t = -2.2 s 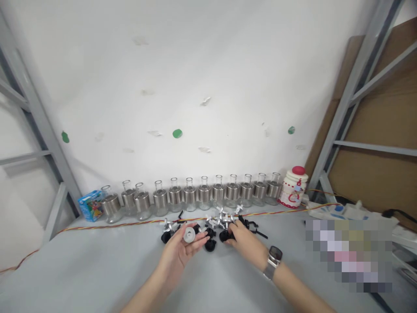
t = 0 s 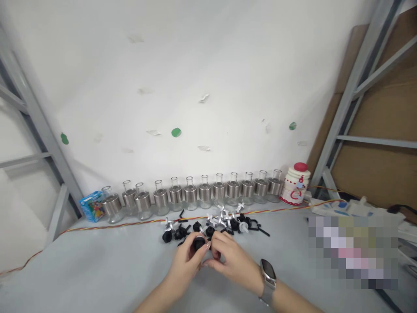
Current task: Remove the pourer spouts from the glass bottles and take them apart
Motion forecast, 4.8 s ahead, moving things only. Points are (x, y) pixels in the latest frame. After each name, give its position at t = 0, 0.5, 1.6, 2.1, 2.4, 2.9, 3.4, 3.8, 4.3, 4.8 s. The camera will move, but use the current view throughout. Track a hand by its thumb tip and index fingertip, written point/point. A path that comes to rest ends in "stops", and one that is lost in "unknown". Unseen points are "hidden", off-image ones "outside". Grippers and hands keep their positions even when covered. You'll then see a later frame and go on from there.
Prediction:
silver metal pourer spout: (199, 244) (202, 242) (208, 247) (205, 243) (205, 243) (210, 247) (206, 247) (210, 252) (203, 247) (203, 243)
black rubber stopper: (199, 243) (203, 244) (213, 245) (209, 243) (210, 243) (214, 246) (210, 247) (214, 252) (209, 248) (209, 248)
left hand: (208, 245)/(207, 242) (196, 234)/(208, 229) (208, 254)/(206, 249) (202, 241)/(206, 252) (202, 240)/(204, 250) (208, 239)/(209, 255) (205, 242)/(206, 253) (209, 246)/(212, 261) (202, 240)/(209, 250) (198, 240)/(199, 229)
right hand: (206, 263)/(217, 262) (205, 258)/(214, 254) (210, 230)/(212, 250) (210, 235)/(208, 248) (208, 231)/(210, 247) (215, 230)/(216, 248) (209, 233)/(210, 251) (214, 240)/(212, 255) (224, 225)/(219, 251) (212, 240)/(210, 252)

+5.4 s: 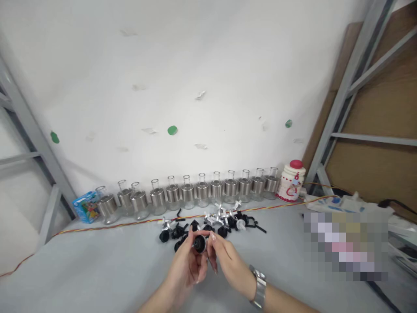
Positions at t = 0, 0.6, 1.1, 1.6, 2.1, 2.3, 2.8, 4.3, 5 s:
silver metal pourer spout: (198, 245) (195, 234) (188, 231) (190, 232) (193, 234) (199, 239) (202, 243) (192, 241) (196, 243)
black rubber stopper: (199, 243) (191, 235) hidden hidden hidden hidden hidden (188, 247) (191, 248)
thin black spout cap: (261, 229) (261, 229) (261, 229) (261, 229) (261, 229) (261, 229) (261, 229) (260, 231) (232, 224)
left hand: (194, 229)/(209, 233) (201, 235)/(198, 229) (192, 228)/(185, 217) (193, 229)/(190, 226) (196, 231)/(191, 228) (199, 235)/(200, 235) unknown
right hand: (212, 235)/(209, 255) (222, 230)/(215, 228) (216, 237)/(212, 238) (216, 236)/(212, 237) (216, 234)/(211, 234) (213, 226)/(212, 227) (209, 237)/(209, 227) (258, 227)/(255, 228) (229, 215)/(229, 215)

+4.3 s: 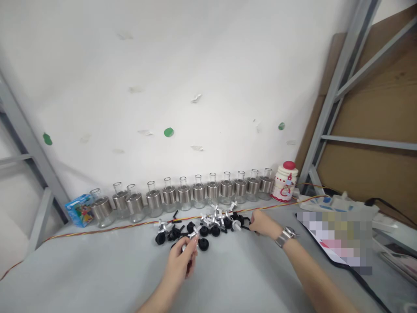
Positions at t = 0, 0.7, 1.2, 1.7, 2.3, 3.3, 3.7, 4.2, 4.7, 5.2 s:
silver metal pourer spout: (188, 243) (192, 245) (194, 255) (195, 257) (197, 251) (197, 250) (200, 260) (197, 254) (196, 255) (194, 257)
black rubber stopper: (184, 249) (187, 250) (190, 261) hidden hidden (190, 255) (193, 264) (190, 256) (190, 259) (187, 261)
thin black spout cap: (255, 231) (227, 225) (207, 240) (202, 246) (205, 245) (207, 246) (208, 251) (206, 250) stops
left hand: (198, 235)/(192, 252) (203, 242)/(196, 244) (210, 255)/(201, 249) (209, 250)/(205, 260) (208, 248)/(206, 253) (195, 233)/(201, 244) (200, 240)/(206, 253) (207, 255)/(201, 256) stops
right hand: (253, 227)/(250, 228) (225, 216)/(224, 216) (209, 236)/(211, 236) (204, 239)/(209, 250) (211, 233)/(213, 244) (213, 241)/(216, 246) (215, 246)/(216, 251) (213, 244)/(215, 249) (211, 241)/(214, 247) (210, 242)/(213, 250)

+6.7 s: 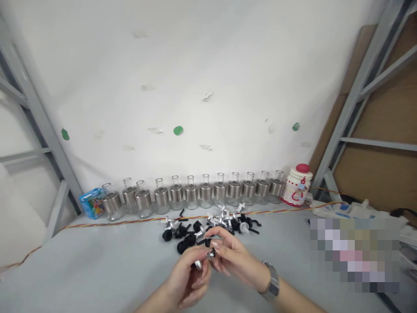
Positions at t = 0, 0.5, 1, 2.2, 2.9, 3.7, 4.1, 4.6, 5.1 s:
silver metal pourer spout: (200, 263) (198, 261) (196, 235) (150, 220) stops
black rubber stopper: (192, 252) (191, 245) (190, 240) (145, 219) stops
thin black spout cap: (211, 255) (206, 260) (204, 234) hidden hidden (156, 223) stops
silver metal pourer spout: hidden hidden hidden hidden (173, 222) (204, 241) (203, 246) (204, 248) (207, 245)
black rubber stopper: hidden hidden (210, 245) (215, 247) (212, 239) (212, 237) (208, 247) (211, 248) (214, 244)
left hand: (207, 248)/(205, 268) (196, 235)/(194, 271) (188, 218)/(195, 240) (162, 221)/(170, 216) (176, 222)/(177, 215) (206, 241)/(207, 234) (202, 236)/(205, 247) (205, 242)/(204, 253) (209, 245)/(206, 253)
right hand: (217, 244)/(209, 238) (213, 257)/(205, 242) (216, 230)/(212, 226) (214, 249)/(212, 247) (213, 236)/(213, 236) (217, 230)/(216, 235) (213, 243)/(213, 245) (213, 251)/(214, 252) (217, 242)/(214, 246)

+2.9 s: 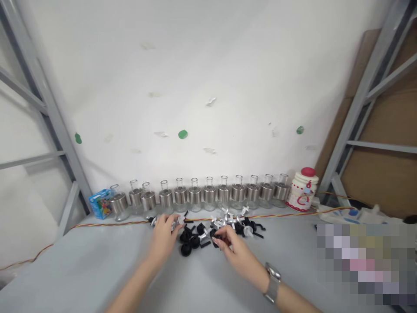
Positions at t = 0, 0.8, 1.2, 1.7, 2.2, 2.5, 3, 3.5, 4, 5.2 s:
silver metal pourer spout: (177, 223) (208, 243) (207, 248) (208, 249) (211, 246) (219, 258) (215, 261) (214, 252) (212, 254) (219, 250)
black rubber stopper: (216, 241) (216, 239) (212, 249) (215, 250) (218, 246) (218, 248) (219, 251) (220, 253) (216, 255) (225, 247)
left hand: (181, 223)/(181, 217) (210, 243)/(211, 236) (206, 237)/(209, 249) (209, 244)/(208, 255) (213, 246)/(210, 255) (217, 261)/(216, 271) (220, 253)/(215, 265) (210, 259)/(214, 264) (209, 238)/(211, 262) (218, 248)/(222, 260)
right hand: (216, 238)/(217, 238) (221, 232)/(219, 237) (217, 245)/(217, 247) (217, 253)/(218, 254) (221, 244)/(218, 248) (216, 238)/(220, 261) (220, 259)/(218, 270) (220, 236)/(224, 266) (219, 238)/(217, 259) (223, 234)/(226, 254)

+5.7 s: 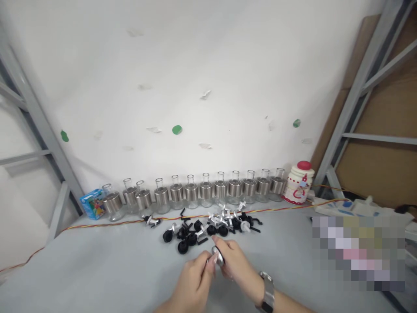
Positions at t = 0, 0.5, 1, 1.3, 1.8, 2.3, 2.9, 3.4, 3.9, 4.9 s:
silver metal pourer spout: (216, 256) (215, 258) (220, 261) (217, 261) (219, 283) (212, 266) (211, 246) (212, 247) (208, 243) (184, 234)
black rubber stopper: (220, 255) (219, 258) (224, 261) (221, 261) (223, 283) (220, 265) (218, 247) (217, 247) (213, 245) (186, 242)
left hand: (215, 257)/(216, 276) (210, 245)/(212, 275) (218, 252)/(220, 275) (214, 270)/(217, 271) (215, 287)/(213, 299) (209, 270)/(212, 277) (215, 262)/(213, 247) (212, 244)/(218, 257) (208, 238)/(213, 247) (191, 227)/(193, 228)
right hand: (212, 234)/(220, 255) (218, 240)/(220, 264) (227, 250)/(226, 264) (224, 249)/(226, 264) (224, 272)/(226, 289) (218, 249)/(217, 270) (216, 250)/(222, 255) (215, 251)/(219, 254) (211, 251)/(216, 251) (234, 230)/(229, 230)

